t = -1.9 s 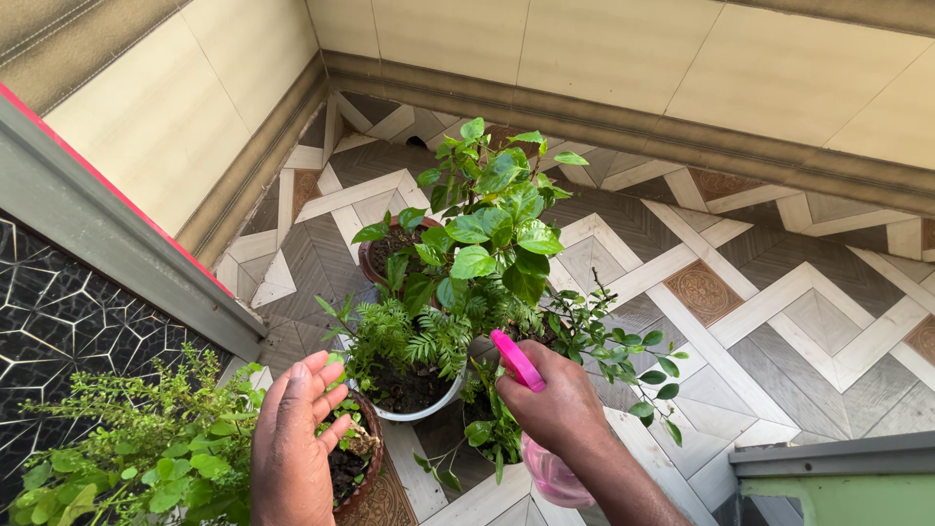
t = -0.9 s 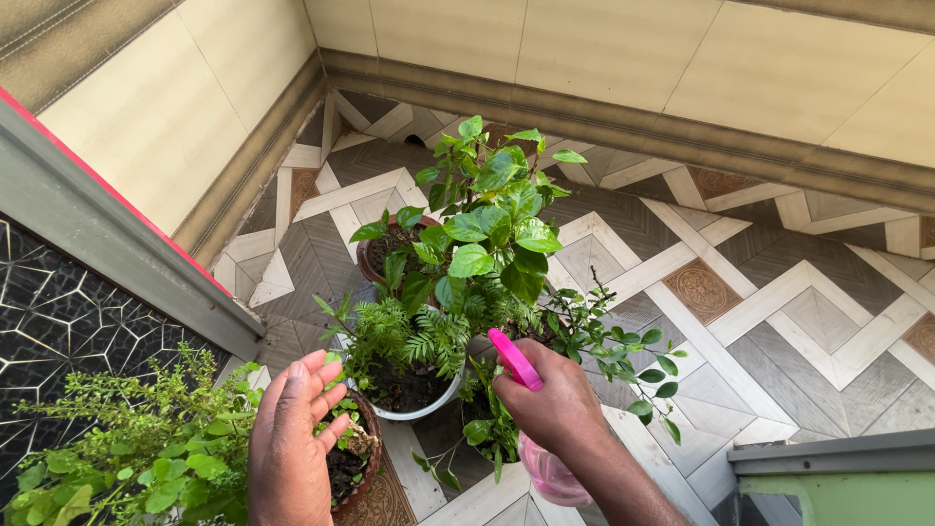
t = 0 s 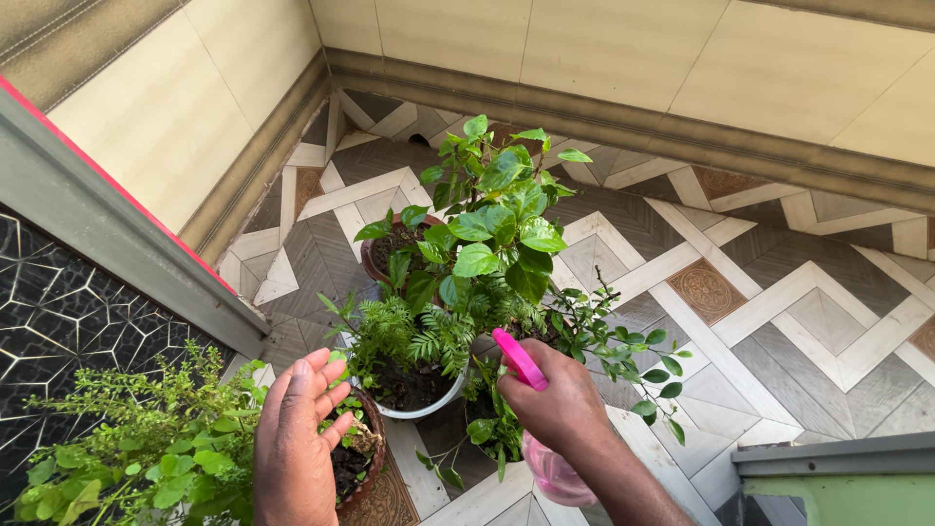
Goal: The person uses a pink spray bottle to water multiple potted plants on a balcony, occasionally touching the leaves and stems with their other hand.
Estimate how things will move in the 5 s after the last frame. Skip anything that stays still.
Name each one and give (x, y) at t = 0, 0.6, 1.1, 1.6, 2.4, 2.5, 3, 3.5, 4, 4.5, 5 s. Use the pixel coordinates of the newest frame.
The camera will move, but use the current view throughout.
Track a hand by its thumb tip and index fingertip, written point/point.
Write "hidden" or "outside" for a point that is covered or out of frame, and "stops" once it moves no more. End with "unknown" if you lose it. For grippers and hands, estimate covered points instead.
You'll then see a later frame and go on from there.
pink spray bottle: (541, 412) (568, 399) (528, 430) (516, 447) (429, 486) (428, 483) (434, 474) (417, 493) (420, 487) (459, 462) (504, 419)
left hand: (294, 367)/(323, 356) (292, 365)/(319, 354) (285, 364)/(309, 347) (210, 377)/(239, 339) outside outside outside outside outside (159, 359)/(235, 326) (392, 375)/(370, 361)
right hand: (507, 376)/(512, 360) (536, 365)/(540, 350) (490, 409)/(492, 400) (479, 426)/(487, 420) (398, 505)/(402, 475) (399, 505)/(414, 477) (402, 491)/(410, 466) (396, 508)/(380, 494) (391, 511)/(391, 484) (430, 463)/(422, 427) (474, 399)/(479, 385)

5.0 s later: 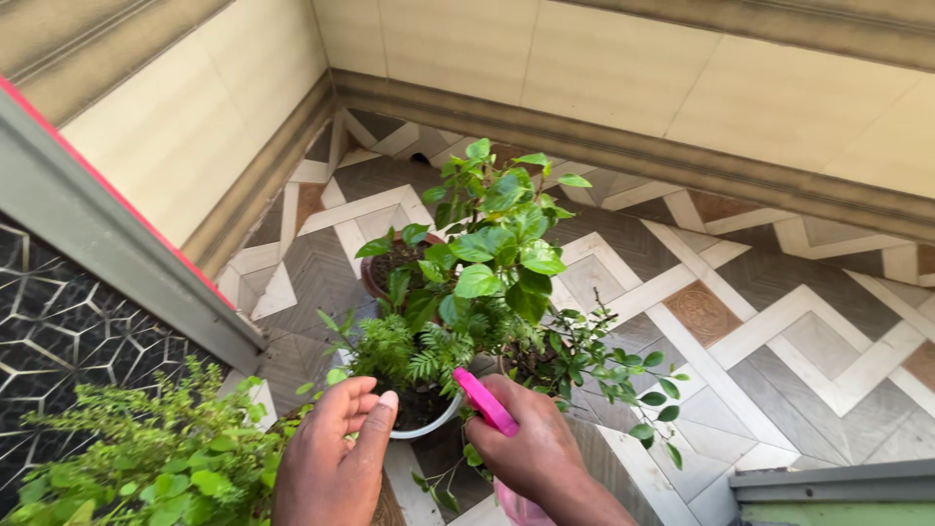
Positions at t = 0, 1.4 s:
left hand: (395, 395)/(371, 381) (385, 391)/(353, 374)

